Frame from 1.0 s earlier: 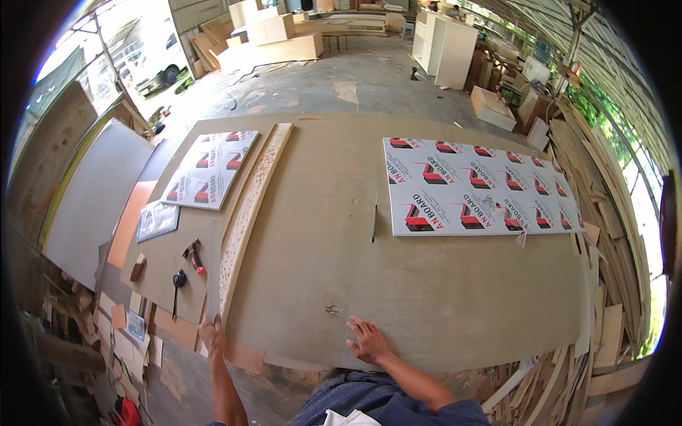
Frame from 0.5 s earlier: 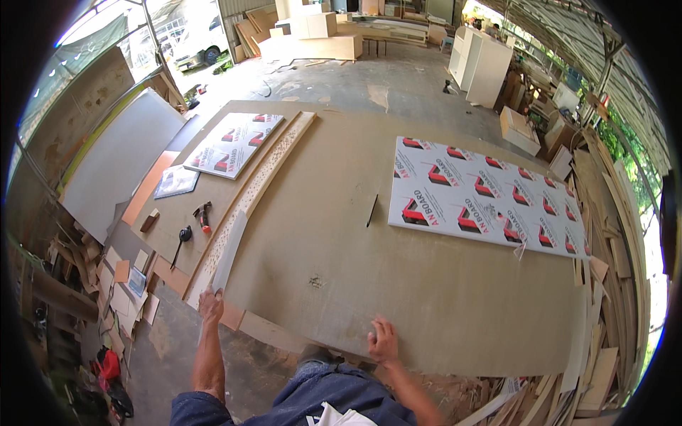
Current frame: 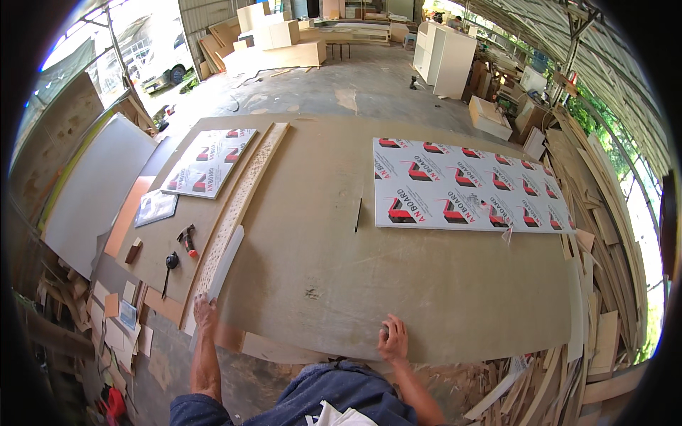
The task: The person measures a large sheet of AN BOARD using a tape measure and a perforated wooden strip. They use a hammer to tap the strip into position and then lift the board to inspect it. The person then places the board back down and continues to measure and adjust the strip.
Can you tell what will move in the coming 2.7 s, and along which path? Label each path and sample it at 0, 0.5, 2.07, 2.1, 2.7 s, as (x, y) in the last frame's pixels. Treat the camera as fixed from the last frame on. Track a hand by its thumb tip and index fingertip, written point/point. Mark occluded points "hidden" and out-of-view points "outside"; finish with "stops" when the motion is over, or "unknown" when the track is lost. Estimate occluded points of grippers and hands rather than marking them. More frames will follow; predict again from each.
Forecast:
thin white-grey board strip: (225, 265) (226, 253) (233, 242) stops
left hand: (213, 300)/(205, 295) (216, 283)/(209, 282) (225, 274)/(217, 266) stops

